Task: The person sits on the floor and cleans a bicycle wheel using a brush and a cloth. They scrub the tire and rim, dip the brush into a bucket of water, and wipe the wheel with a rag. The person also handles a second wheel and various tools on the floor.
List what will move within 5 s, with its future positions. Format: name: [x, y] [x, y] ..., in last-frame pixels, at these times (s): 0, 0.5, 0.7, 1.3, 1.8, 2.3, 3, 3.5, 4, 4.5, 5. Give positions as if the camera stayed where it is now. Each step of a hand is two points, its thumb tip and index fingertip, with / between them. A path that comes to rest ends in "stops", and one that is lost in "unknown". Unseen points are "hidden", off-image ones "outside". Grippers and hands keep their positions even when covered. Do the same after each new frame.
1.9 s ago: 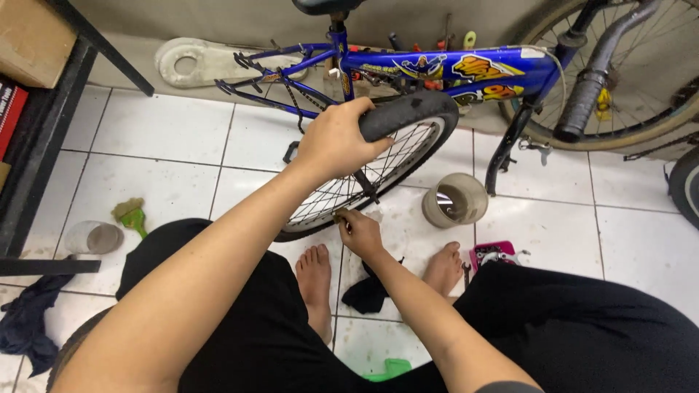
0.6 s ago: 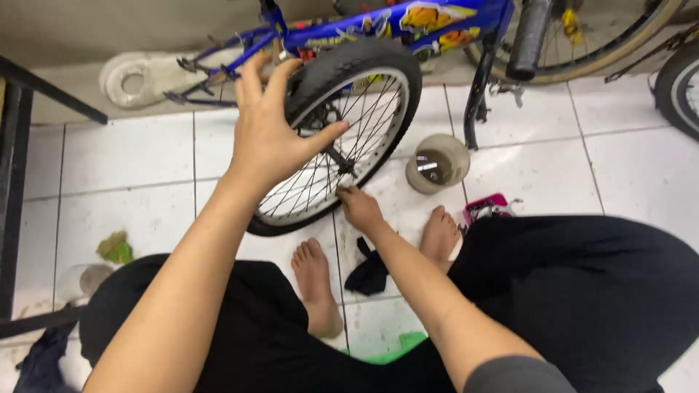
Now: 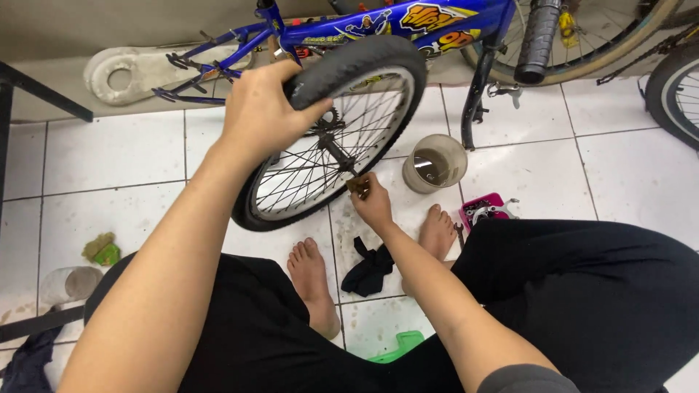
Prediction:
small bicycle wheel with black tire: [328, 136] [348, 117] [348, 114] [342, 99] [332, 103] [337, 106] [337, 111] [339, 113] [331, 117] stops
small olive scrubbing pad: [358, 186] [356, 181] [352, 178] [345, 177] [347, 174] [341, 171] [343, 178] [342, 174] [340, 181] [338, 179] [345, 184]
left hand: [321, 103]/[303, 80] [336, 103]/[316, 76] [334, 102]/[314, 70] [322, 85]/[305, 51] [316, 91]/[302, 59] [333, 100]/[293, 86] [343, 101]/[309, 90] [336, 105]/[307, 89] [325, 105]/[293, 95] [312, 106]/[293, 90] [306, 120]/[286, 100]
right hand: [355, 195]/[359, 185] [355, 189]/[353, 177] [349, 185]/[351, 171] [345, 192]/[342, 174] [346, 181]/[343, 172] [340, 179]/[341, 172] [342, 185]/[339, 178] [341, 183]/[340, 176] [338, 182]/[336, 179] [339, 184]/[333, 177] [342, 187]/[337, 184]

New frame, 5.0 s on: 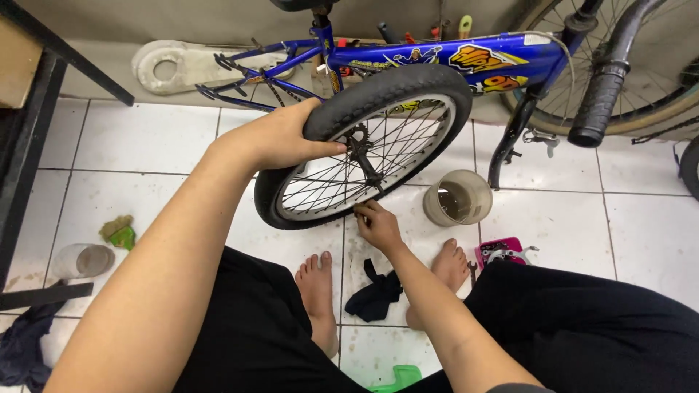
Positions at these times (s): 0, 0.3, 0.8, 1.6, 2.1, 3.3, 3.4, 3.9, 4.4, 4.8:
small bicycle wheel with black tire: [362, 150] [357, 147] [366, 161] [359, 149] [366, 153] [373, 151] [376, 152] [387, 142] [386, 157] [382, 158]
small olive scrubbing pad: [362, 211] [349, 203] [351, 217] [357, 210] [346, 202] [338, 211] [337, 211] [337, 206] [321, 222] [318, 224]
left hand: [340, 151]/[323, 126] [320, 151]/[308, 118] [343, 162]/[332, 124] [336, 150]/[316, 113] [339, 155]/[326, 129] [352, 154]/[336, 124] [358, 150]/[346, 128] [379, 137]/[367, 120] [377, 140]/[363, 121] [375, 135]/[364, 108]
right hand: [358, 213]/[353, 209] [351, 215]/[347, 205] [348, 216]/[345, 212] [355, 211]/[355, 207] [347, 210]/[343, 205] [342, 217]/[343, 218] [338, 213]/[339, 214] [336, 209]/[335, 208] [318, 222]/[314, 220] [311, 218]/[310, 218]

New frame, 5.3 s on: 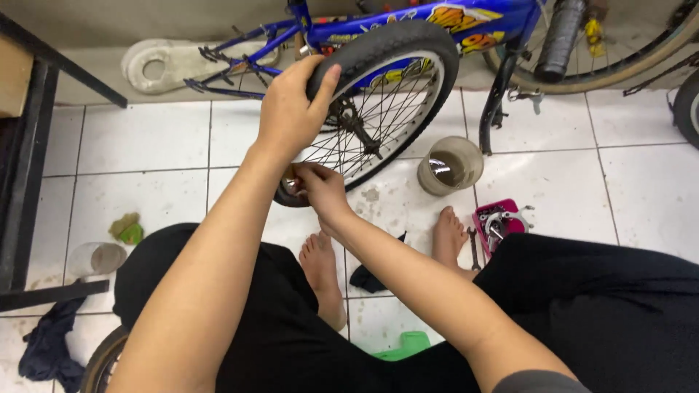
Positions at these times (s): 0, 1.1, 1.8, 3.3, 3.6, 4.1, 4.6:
small bicycle wheel with black tire: [360, 118] [334, 144] [330, 137] [341, 135] [342, 140] [341, 131] [342, 133]
small olive scrubbing pad: [291, 174] [374, 93] [342, 88] [406, 87] [401, 90] [318, 111] [376, 81]
left hand: [333, 70]/[326, 64] [354, 97]/[329, 89] [320, 65]/[307, 69] [319, 68]/[305, 69] [313, 62]/[314, 71] [315, 62]/[313, 71] [332, 71]/[306, 73]
right hand: [302, 166]/[291, 170] [370, 98]/[368, 85] [344, 101]/[339, 87] [402, 93]/[401, 81] [400, 90]/[401, 77] [312, 123]/[303, 122] [362, 111]/[359, 71]

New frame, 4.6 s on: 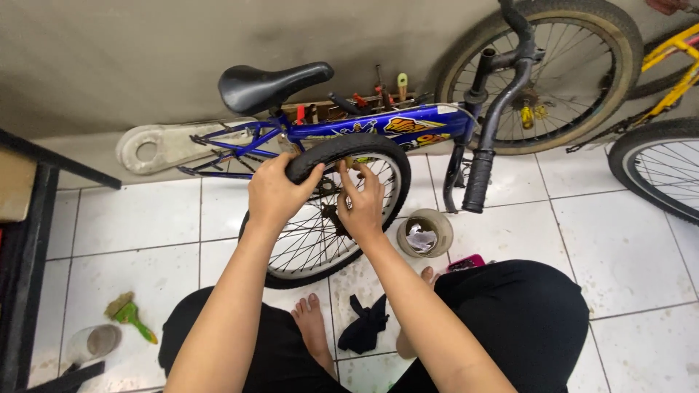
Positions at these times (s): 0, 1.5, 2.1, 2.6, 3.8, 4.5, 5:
small bicycle wheel with black tire: [327, 212] [323, 212] [318, 206] [323, 215] [315, 220] [317, 214] [312, 221]
small olive scrubbing pad: [353, 165] [382, 164] [325, 169] [309, 195] [390, 209] [345, 263] [265, 277]
left hand: [316, 165]/[294, 164] [313, 178]/[288, 165] [309, 179]/[290, 162] [301, 167]/[295, 164] [279, 178]/[266, 178] [284, 174]/[278, 172] [246, 158]/[279, 164]
right hand: [342, 188]/[338, 160] [382, 160]/[384, 162] [319, 169]/[322, 169] [300, 196]/[304, 193] [388, 203]/[391, 203] [340, 260]/[343, 260] [259, 272]/[272, 275]

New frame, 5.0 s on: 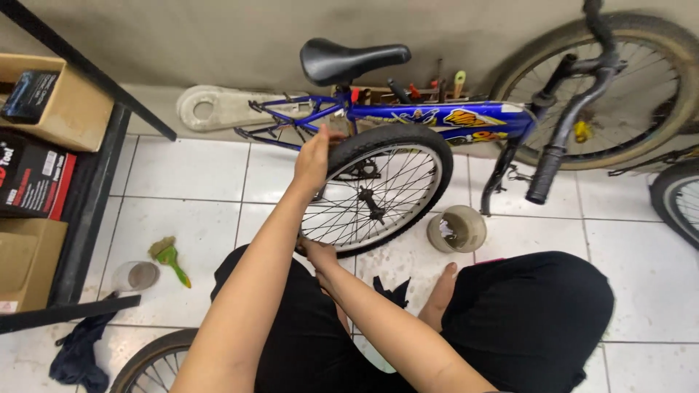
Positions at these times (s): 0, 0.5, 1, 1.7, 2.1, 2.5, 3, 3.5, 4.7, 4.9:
small bicycle wheel with black tire: [368, 193] [369, 201] [367, 207] [367, 196] [369, 197] [373, 198] [371, 199] [365, 192] [359, 188] [355, 187]
small olive scrubbing pad: [303, 242] [334, 185] [343, 190] [342, 184] [350, 180] [429, 162] [427, 167] [422, 193] [338, 256] [299, 253]
left hand: [323, 123]/[345, 136] [325, 130]/[352, 147] [332, 137]/[348, 148] [349, 143]/[343, 148] [354, 151]/[337, 153] [364, 167]/[344, 161] [357, 171]/[336, 167] [347, 172]/[324, 162] [347, 147]/[322, 156] [336, 137]/[322, 155]
right hand: [299, 236]/[307, 242] [337, 178]/[335, 184] [338, 190]/[341, 186] [334, 189]/[337, 187] [340, 187]/[344, 179] [429, 160]/[432, 160] [430, 165]/[432, 165] [425, 189]/[426, 187] [330, 257]/[336, 258] [298, 250]/[305, 254]

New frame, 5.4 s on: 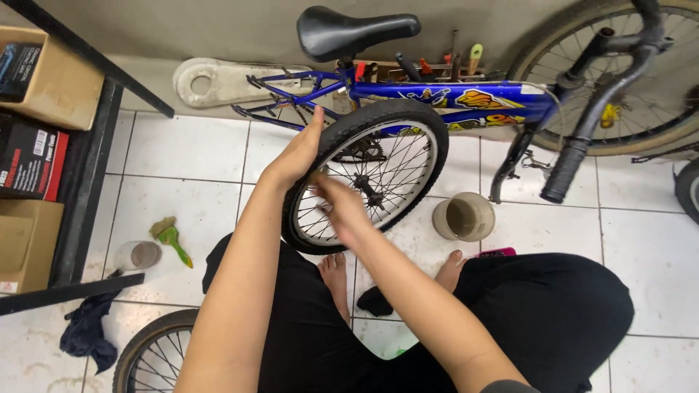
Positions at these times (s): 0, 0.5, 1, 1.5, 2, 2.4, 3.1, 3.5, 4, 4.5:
small bicycle wheel with black tire: [365, 179] [366, 181] [365, 184] [370, 183] [364, 177] [368, 184] [381, 179] [376, 178] [376, 181] [371, 183]
small olive scrubbing pad: [317, 179] [466, 133] [447, 198] hidden hidden hidden hidden hidden hidden hidden
black rag: [375, 301] [375, 301] [375, 301] [375, 301] [386, 292] [382, 266] [440, 151] [463, 160] [448, 168] [449, 166]
left hand: [321, 101]/[323, 120] [353, 150]/[334, 147] [354, 152]/[333, 151] [361, 152]/[340, 155] [343, 139]/[328, 142] [361, 145]/[345, 135] [381, 133]/[367, 126] [369, 126]/[357, 123] [366, 123]/[352, 123] [361, 138]/[339, 120]
right hand: [320, 175]/[322, 176] [466, 144]/[472, 141] [457, 202]/[456, 197] [396, 256]/[402, 253] [379, 281]/[386, 275] [369, 240]/[372, 243] [456, 136]/[450, 148] [488, 138]/[477, 148] [458, 148]/[458, 146] [436, 163]/[435, 159]

